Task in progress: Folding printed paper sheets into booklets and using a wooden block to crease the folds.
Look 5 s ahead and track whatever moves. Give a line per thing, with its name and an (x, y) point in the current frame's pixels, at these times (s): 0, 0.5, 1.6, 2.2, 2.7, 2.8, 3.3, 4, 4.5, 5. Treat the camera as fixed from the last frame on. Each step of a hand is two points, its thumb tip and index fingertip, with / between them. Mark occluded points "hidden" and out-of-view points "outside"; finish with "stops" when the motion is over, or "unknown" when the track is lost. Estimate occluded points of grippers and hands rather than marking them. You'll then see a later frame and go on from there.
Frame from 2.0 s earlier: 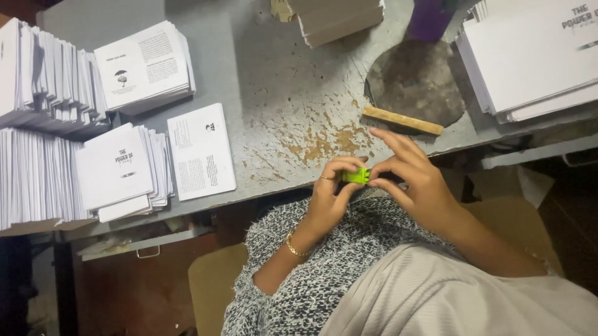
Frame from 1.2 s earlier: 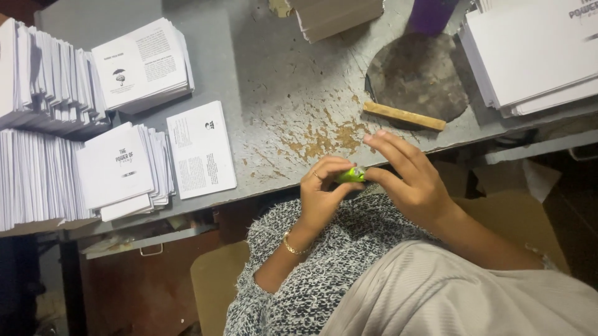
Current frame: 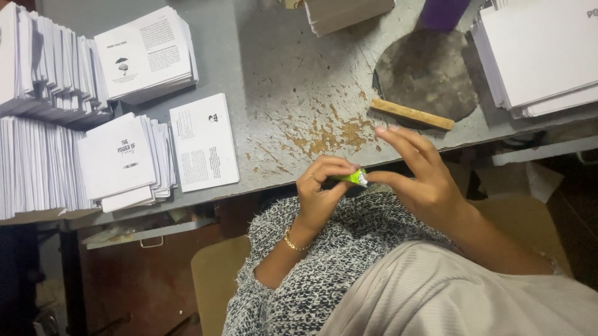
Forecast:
small green candy packet: (354, 177) (352, 173) (342, 180) (342, 182) (341, 178) (342, 177) (341, 174) (341, 169) (341, 173) (342, 174)
left hand: (362, 175)/(355, 171) (362, 174)/(358, 166) (348, 187)/(347, 173) (356, 195)/(351, 173) (353, 190)/(350, 172) (353, 188)/(351, 171) (352, 186)/(351, 168) (354, 178)/(351, 163) stops
right hand: (373, 175)/(370, 172) (359, 183)/(367, 170) (356, 180)/(348, 179) (356, 179)/(353, 180) (357, 178)/(351, 175) (357, 178)/(351, 175) (356, 174)/(353, 174) (357, 167)/(355, 170) (359, 169)/(352, 168) (358, 176)/(351, 176)

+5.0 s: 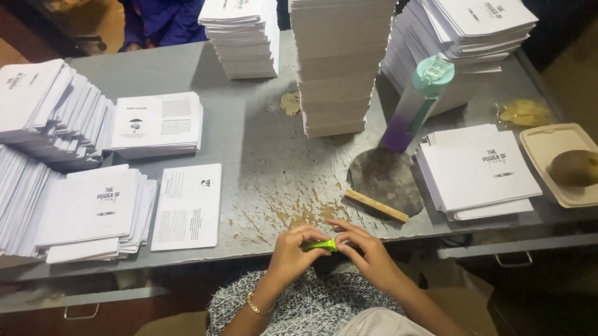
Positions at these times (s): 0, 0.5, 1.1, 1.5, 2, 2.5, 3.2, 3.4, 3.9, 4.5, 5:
small green candy packet: (322, 245) (322, 240) (339, 250) (328, 241) (335, 251) (334, 250) (343, 262) (343, 251) (336, 238) (336, 240) (341, 247)
left hand: (331, 253)/(330, 239) (330, 246)/(329, 235) (336, 253)/(347, 248) (334, 256)/(333, 240) (335, 253)/(335, 244) (336, 248)/(336, 243) (339, 266)/(340, 257) (340, 258)/(338, 246) (335, 244)/(336, 238) (330, 248)/(333, 239) (335, 250)/(339, 246)
right hand: (337, 246)/(330, 247) (337, 243)/(333, 241) (351, 237)/(348, 237) (348, 240)/(342, 238) (340, 255)/(345, 250) (342, 249)/(343, 246) (347, 264)/(351, 267) (349, 249)/(351, 249) (338, 243)/(341, 238) (342, 251)/(343, 244) (343, 256)/(349, 253)

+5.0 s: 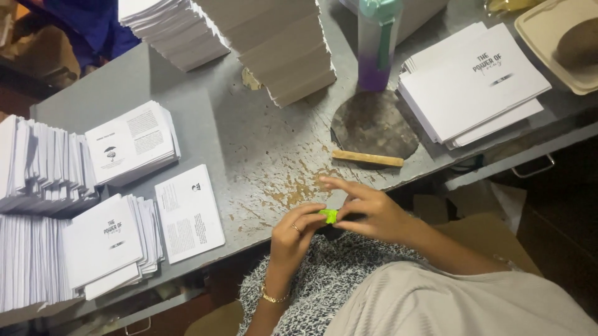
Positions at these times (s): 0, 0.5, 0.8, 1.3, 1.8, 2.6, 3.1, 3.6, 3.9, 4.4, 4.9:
small green candy packet: (329, 216) (328, 210) (332, 211) (327, 210) (329, 220) (326, 218) (330, 214) (322, 155) (340, 121) (349, 118) (351, 123)
left hand: (325, 219)/(327, 215) (324, 215)/(326, 210) (329, 215)/(330, 209) (319, 212)/(325, 207) (322, 218)/(329, 214) (327, 221)/(329, 213) (332, 218)/(338, 212) (325, 163)/(328, 156) (341, 125)/(345, 117) (350, 130)/(351, 123) (355, 125)/(356, 117)
right hand: (332, 224)/(337, 220) (326, 217)/(331, 217) (331, 217)/(337, 215) (331, 214)/(331, 210) (334, 221)/(334, 217) (335, 226)/(337, 218) (334, 219)/(340, 215) (327, 158)/(329, 154) (346, 122)/(347, 118) (355, 116)/(356, 107) (360, 125)/(358, 119)

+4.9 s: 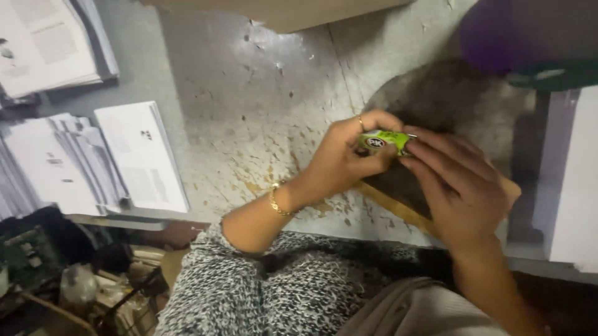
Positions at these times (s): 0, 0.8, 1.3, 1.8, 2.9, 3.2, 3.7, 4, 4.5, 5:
small green candy packet: (386, 142) (393, 144) hidden hidden hidden (404, 130) (413, 126) (402, 129) (404, 137) (401, 136)
right hand: (402, 155)/(404, 144) (400, 152)/(407, 151) (403, 142)/(407, 139) (384, 128)/(385, 120) (444, 129)/(430, 100) (412, 136)/(415, 131) (429, 133)/(436, 129) (426, 138)/(428, 127) (417, 140)/(424, 139) (427, 138)/(437, 138)

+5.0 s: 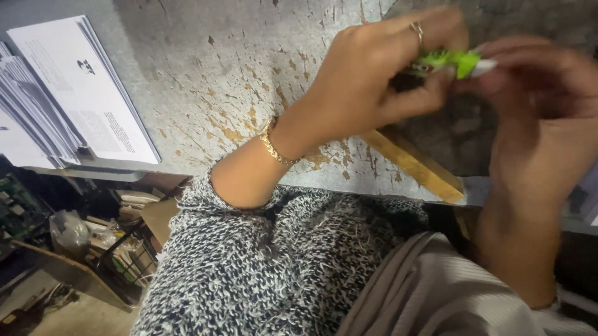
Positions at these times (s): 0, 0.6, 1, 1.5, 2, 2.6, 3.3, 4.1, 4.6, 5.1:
small green candy packet: (448, 63) (462, 41) (447, 63) (283, 171) (274, 175) (265, 228) (281, 153) (277, 149) (275, 153) (269, 140)
small white candy piece: (484, 66) (505, 90) (523, 110) hidden hidden hidden (300, 153) hidden hidden (317, 139)
left hand: (443, 71)/(452, 52) (466, 56)/(459, 44) (432, 104)/(451, 73) (282, 201)/(284, 183) (280, 207)/(282, 187) (271, 238)/(277, 229) (282, 180)/(286, 168) (293, 162)/(292, 149) (291, 176)/(292, 161) (274, 152)/(284, 136)
right hand: (483, 67)/(499, 65) (584, 61)/(529, 71) (454, 70)/(505, 31) (298, 162)/(301, 155) (294, 180)/(294, 160) (332, 197)/(321, 187) (332, 138)/(312, 124) (300, 160)/(301, 125) (302, 152)/(304, 124) (313, 153)/(325, 120)

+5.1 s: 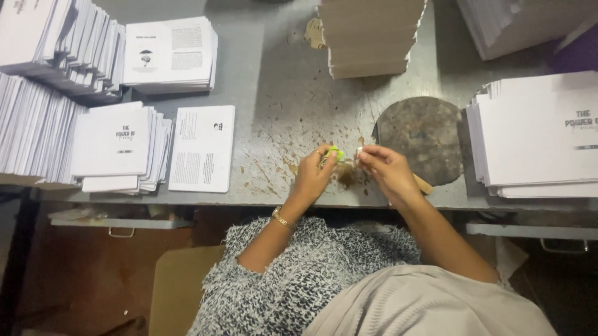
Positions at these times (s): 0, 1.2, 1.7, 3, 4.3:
small green candy packet: (334, 153) (329, 147) (324, 141) (365, 211) (365, 212)
small white candy piece: (359, 153) (391, 242) hidden hidden hidden
left hand: (337, 156)/(340, 155) (334, 147)/(337, 148) (327, 141)/(330, 140) (360, 208)/(362, 203) (363, 212)/(361, 205)
right hand: (359, 155)/(362, 147) (398, 238)/(380, 222) outside (366, 220)/(360, 204) (361, 216)/(359, 208)

